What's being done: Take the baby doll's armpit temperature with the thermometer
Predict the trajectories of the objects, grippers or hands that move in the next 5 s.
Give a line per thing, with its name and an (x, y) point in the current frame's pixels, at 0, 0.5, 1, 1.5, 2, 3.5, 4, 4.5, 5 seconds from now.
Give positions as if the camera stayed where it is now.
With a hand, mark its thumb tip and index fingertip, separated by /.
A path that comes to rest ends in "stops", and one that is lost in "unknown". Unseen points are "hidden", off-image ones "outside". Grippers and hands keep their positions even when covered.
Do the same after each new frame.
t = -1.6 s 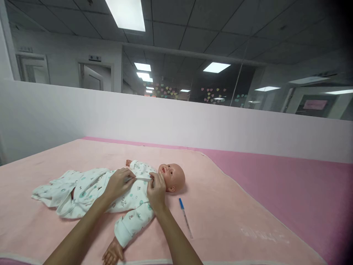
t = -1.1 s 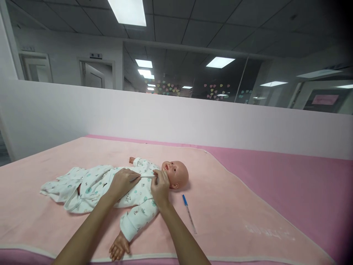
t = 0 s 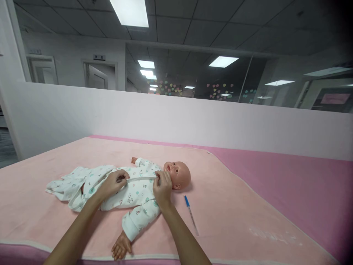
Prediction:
baby doll in white patterned onesie: (138, 188) (138, 188) (139, 188) (136, 185) (136, 186) (133, 185) (131, 185) (133, 185) (133, 188)
left hand: (125, 180)/(128, 180) (126, 176)/(128, 178) (129, 181)/(131, 179) (126, 180)/(133, 175) (127, 180)/(130, 177) (151, 174)/(152, 173) (143, 164)/(145, 166) (143, 159)/(146, 169) (143, 163)/(147, 161)

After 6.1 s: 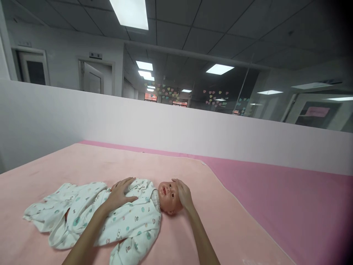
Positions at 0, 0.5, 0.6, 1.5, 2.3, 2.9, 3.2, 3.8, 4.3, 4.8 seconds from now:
thermometer with blue cap: hidden hidden hidden hidden hidden hidden hidden (151, 190) (185, 221) (182, 237)
left hand: (135, 196)/(135, 179) (136, 194)/(135, 179) (136, 194)/(136, 179) (136, 193)/(135, 179) (135, 188)/(134, 175) (135, 184)/(139, 185) (133, 184)/(138, 186) (138, 195)/(140, 193) (135, 194)/(138, 195) (134, 193)/(137, 196)
right hand: (178, 179)/(173, 179) (177, 186)/(174, 181) (177, 186)/(173, 184) (177, 185)/(173, 183) (178, 186)/(176, 180) (155, 200)/(151, 201) (148, 189)/(145, 191) (163, 184)/(160, 190) (198, 206)/(193, 211) (188, 248)/(187, 245)

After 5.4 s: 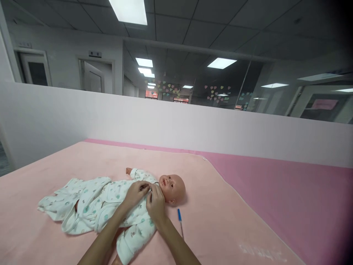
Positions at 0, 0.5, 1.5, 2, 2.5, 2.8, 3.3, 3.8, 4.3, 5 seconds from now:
left hand: (148, 187)/(152, 185) (148, 184)/(150, 182) (150, 189)/(154, 187) (149, 188)/(153, 186) (150, 189)/(151, 189) (149, 189)/(150, 189) (150, 190)/(150, 191) (147, 188)/(150, 187) (144, 194)/(147, 189) (133, 197)/(138, 187)
right hand: (151, 192)/(146, 187) (154, 195)/(148, 187) (155, 191)/(149, 188) (154, 190)/(150, 187) (155, 190)/(151, 187) (154, 190)/(152, 186) (154, 190)/(152, 186) (154, 190)/(149, 186) (149, 193)/(145, 187) (142, 193)/(139, 190)

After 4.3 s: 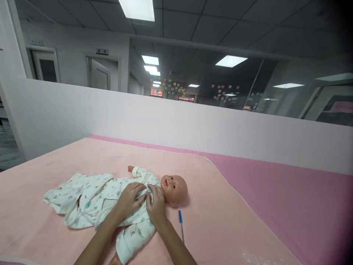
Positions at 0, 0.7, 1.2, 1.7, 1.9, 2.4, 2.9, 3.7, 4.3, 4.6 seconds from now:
left hand: (146, 193)/(149, 188) (135, 196)/(140, 186) (135, 196)/(141, 186) (136, 196)/(141, 188) (136, 196)/(140, 190) (136, 194)/(140, 192) (135, 193)/(138, 194) (138, 195)/(139, 193) stops
right hand: (151, 193)/(147, 186) (144, 192)/(141, 189) (144, 192)/(142, 193) (145, 191)/(144, 194) (145, 190)/(145, 194) (145, 190)/(144, 193) (145, 190)/(144, 193) (147, 193)/(144, 189) stops

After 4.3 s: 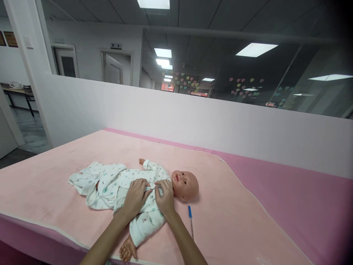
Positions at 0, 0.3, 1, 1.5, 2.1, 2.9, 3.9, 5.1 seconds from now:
left hand: (150, 189)/(150, 188) (150, 188)/(149, 187) (149, 188)/(149, 187) (150, 188)/(147, 188) (142, 186)/(142, 186) (130, 173)/(136, 180) (134, 185)/(136, 186) (135, 187)/(136, 186)
right hand: (158, 187)/(154, 185) (160, 184)/(155, 184) (159, 184)/(155, 185) (161, 185)/(156, 182) (160, 185)/(157, 182) (141, 189)/(139, 189) (141, 183)/(139, 185) (140, 185)/(138, 184)

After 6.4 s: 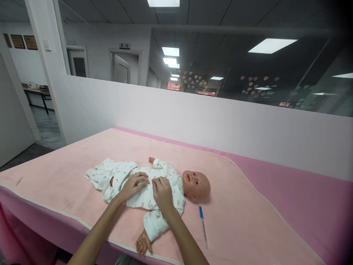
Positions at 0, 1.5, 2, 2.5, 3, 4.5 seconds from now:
thermometer with blue cap: (204, 227) (193, 218) (177, 199) (229, 194) (188, 199) (198, 221)
left hand: (147, 183)/(150, 184) (146, 195)/(147, 189) (152, 186)/(158, 183) (146, 181)/(147, 188) (146, 181)/(147, 188) (173, 184)/(175, 184)
right hand: (155, 182)/(152, 183) (206, 233)/(200, 237) (204, 198)/(199, 207) (220, 183)/(229, 205) (208, 184)/(222, 205) (175, 181)/(170, 180)

